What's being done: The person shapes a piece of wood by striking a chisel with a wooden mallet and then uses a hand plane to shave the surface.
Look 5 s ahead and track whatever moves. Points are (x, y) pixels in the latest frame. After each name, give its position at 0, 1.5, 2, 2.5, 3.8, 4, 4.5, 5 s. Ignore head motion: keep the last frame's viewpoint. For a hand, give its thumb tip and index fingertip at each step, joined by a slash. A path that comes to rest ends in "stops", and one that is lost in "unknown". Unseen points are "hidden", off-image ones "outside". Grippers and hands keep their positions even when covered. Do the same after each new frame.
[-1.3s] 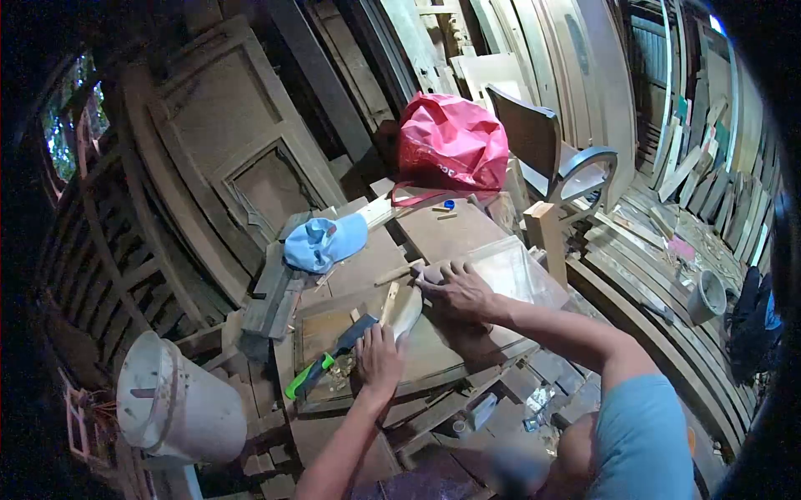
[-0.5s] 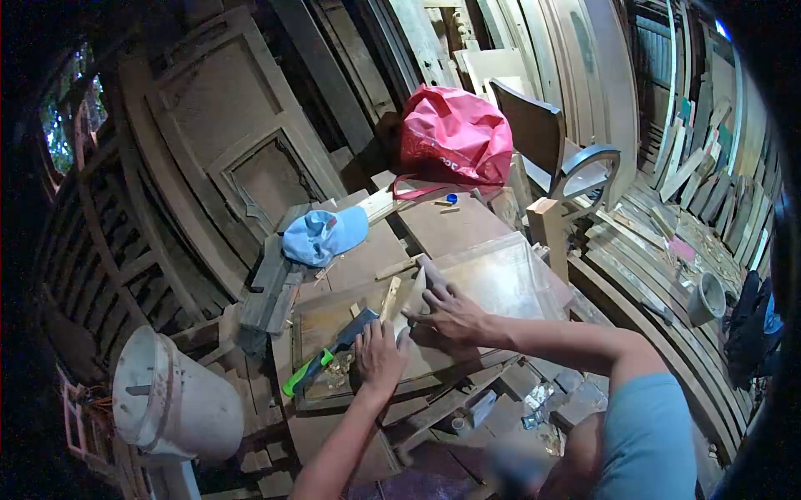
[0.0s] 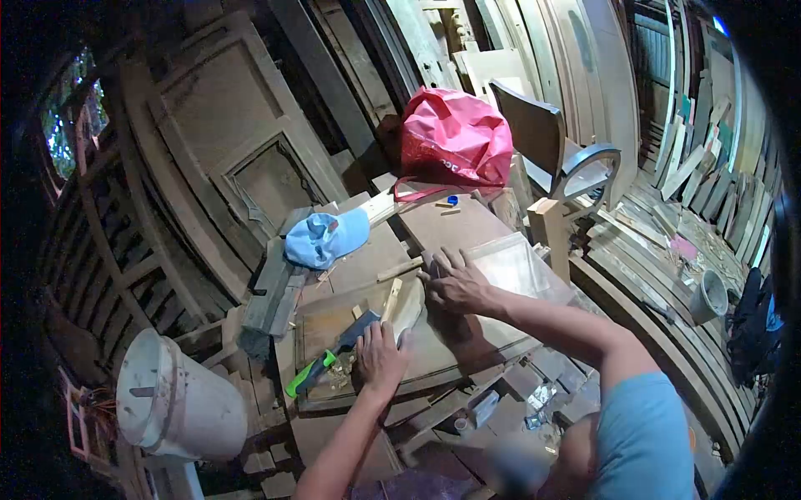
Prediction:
pale tapered carved wood piece: (409, 309) (412, 312) (415, 312) (408, 314) (406, 323) (411, 318) (403, 328) (409, 324)
long brown sanding stick: (457, 294) (457, 294) (457, 294) (458, 292) (439, 320) (451, 297) (440, 333) (451, 301)
left hand: (406, 332)/(389, 331) (410, 335)/(390, 330) (415, 336)/(392, 329) (404, 333)/(385, 310) (411, 337)/(401, 328) stops
right hand: (434, 296)/(420, 275) (430, 294)/(424, 258) (443, 281)/(424, 269) (434, 287)/(439, 287) (427, 307)/(405, 289) (424, 297)/(423, 288) (414, 325)/(414, 317) (423, 290)/(421, 288)

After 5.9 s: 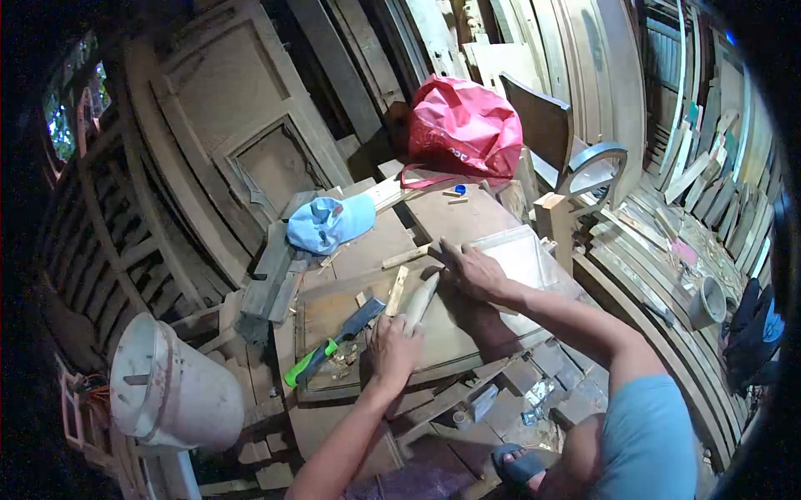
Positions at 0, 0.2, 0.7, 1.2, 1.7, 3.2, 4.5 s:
pale tapered carved wood piece: (419, 304) (417, 305) (413, 307) (412, 284) (401, 309) (406, 307) (409, 305)
long brown sanding stick: (468, 275) (469, 283) (456, 295) (436, 321) (442, 300) (447, 288) (442, 266)
left hand: (419, 327)/(407, 323) (418, 327)/(406, 324) (415, 326)/(406, 324) (396, 327)/(394, 323) (409, 325)/(391, 317) (405, 329)/(397, 311) (414, 331)/(392, 319)
right hand: (452, 268)/(445, 239) (443, 273)/(435, 243) (435, 287)/(423, 262) (416, 312)/(398, 280) (421, 300)/(424, 269) (458, 292)/(466, 288) (441, 294)/(453, 277)

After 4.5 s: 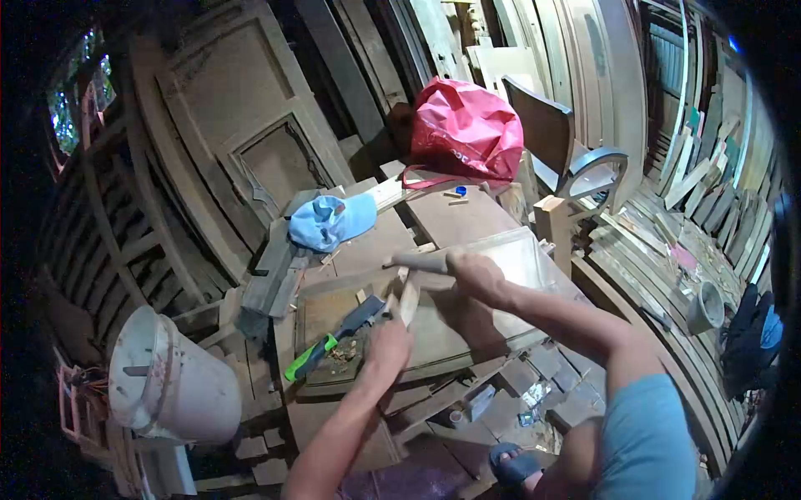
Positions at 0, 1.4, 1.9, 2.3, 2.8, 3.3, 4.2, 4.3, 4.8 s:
pale tapered carved wood piece: (408, 302) (417, 313) (413, 320) (419, 310) (422, 311) (417, 321) (424, 302) stops
long brown sanding stick: (442, 265) (446, 290) (441, 305) (459, 277) (457, 282) (441, 304) (473, 268) stops
left hand: (413, 328)/(392, 316) (420, 332)/(397, 328) (423, 330)/(398, 325) stops
right hand: (440, 293)/(452, 276) (451, 304)/(457, 291) (449, 311)/(459, 298) (458, 293)/(466, 282) (461, 298)/(468, 290) (456, 300)/(458, 291) (469, 275)/(461, 238) (462, 275)/(446, 237) (454, 274)/(429, 259)

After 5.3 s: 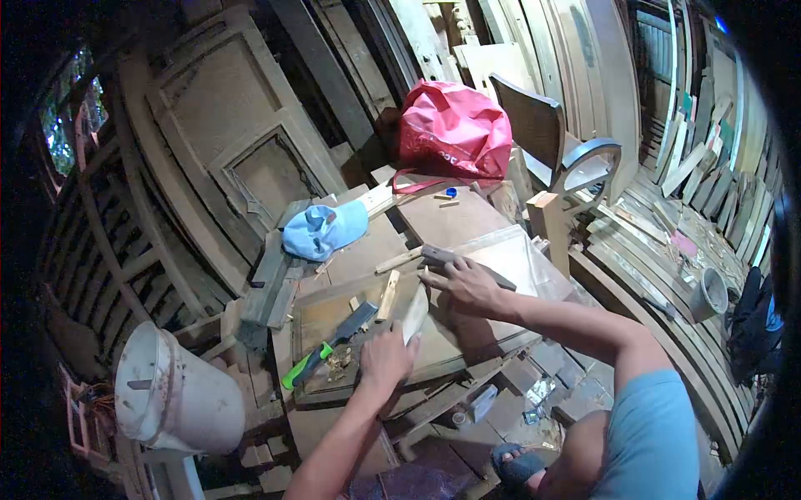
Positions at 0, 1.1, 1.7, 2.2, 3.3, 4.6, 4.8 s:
right hand: (445, 288)/(417, 272) (442, 295)/(413, 284) (449, 318)/(435, 308) (437, 296)/(408, 287) (442, 322)/(412, 309) (435, 321)/(404, 309) (431, 328)/(402, 316)

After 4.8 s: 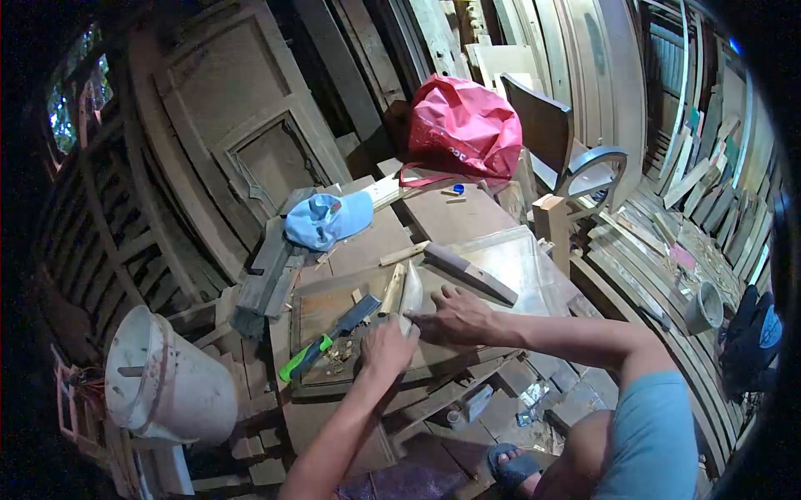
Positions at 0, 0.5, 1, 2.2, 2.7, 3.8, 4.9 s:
right hand: (435, 325)/(407, 311) (436, 288)/(412, 274) (435, 292)/(406, 285) (438, 298)/(427, 287) (440, 292)/(411, 281) (437, 329)/(419, 321) (440, 308)/(417, 280)

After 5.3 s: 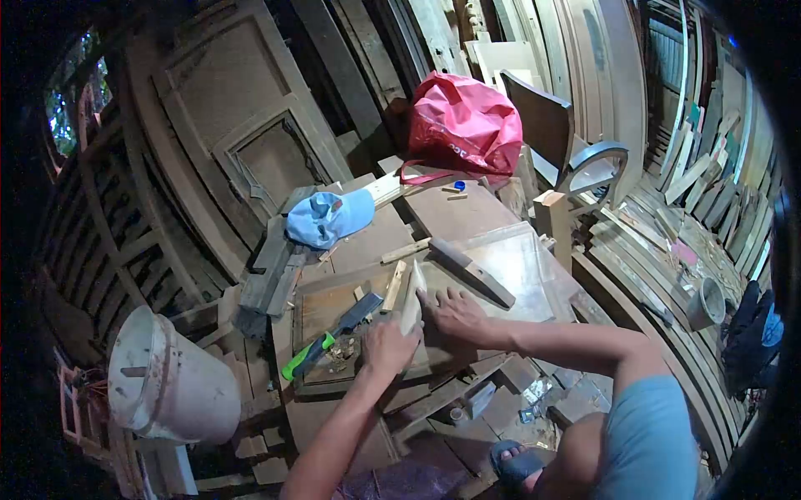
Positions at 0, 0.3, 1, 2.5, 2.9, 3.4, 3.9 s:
right hand: (438, 316)/(420, 288) (437, 291)/(417, 269) (435, 324)/(410, 306) (438, 324)/(411, 307) (443, 287)/(417, 275) (442, 286)/(416, 269) (442, 318)/(413, 306)

